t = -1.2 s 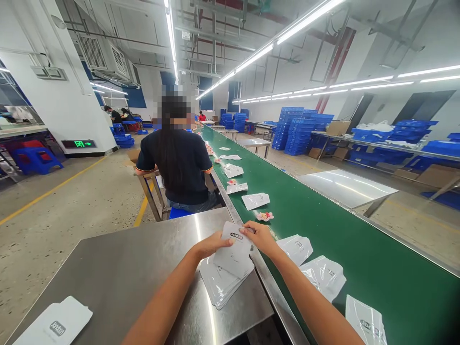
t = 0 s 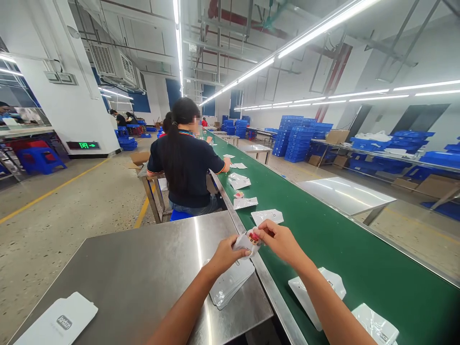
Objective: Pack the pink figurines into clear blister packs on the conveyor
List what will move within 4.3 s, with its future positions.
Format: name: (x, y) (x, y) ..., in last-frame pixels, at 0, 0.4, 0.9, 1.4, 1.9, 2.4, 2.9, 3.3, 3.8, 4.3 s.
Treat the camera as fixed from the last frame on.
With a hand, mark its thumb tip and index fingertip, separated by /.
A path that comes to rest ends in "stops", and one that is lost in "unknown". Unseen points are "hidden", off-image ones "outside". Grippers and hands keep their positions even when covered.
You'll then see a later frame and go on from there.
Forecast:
white plastic pouch: (245, 245) (261, 247) (293, 263) (286, 257) (286, 257) (286, 257) hidden hidden hidden hidden
white plastic pouch: hidden hidden (231, 271) (230, 250) (224, 230) (232, 230) (244, 240) (268, 230) stops
pink figurine: (239, 195) (239, 195) (239, 195) (239, 195) (243, 207) (232, 207) hidden hidden hidden hidden
small white card: hidden hidden hidden (238, 181) (238, 181) (238, 181) (238, 181) (238, 181) (227, 188) (217, 194)
left hand: (249, 252)/(245, 243) (259, 251)/(258, 231) (234, 251)/(230, 247) (233, 248)/(235, 237) (227, 235)/(227, 237) (239, 237)/(236, 232) (245, 245)/(245, 233) (226, 232)/(226, 229) (229, 219)/(231, 216) (223, 202)/(229, 203)
right hand: (258, 230)/(259, 234) (268, 243)/(265, 248) (303, 245)/(308, 248) (231, 233)/(232, 237) (251, 216)/(249, 214) (237, 216)/(246, 209) (250, 230)/(253, 236) (275, 218)/(282, 224) unknown

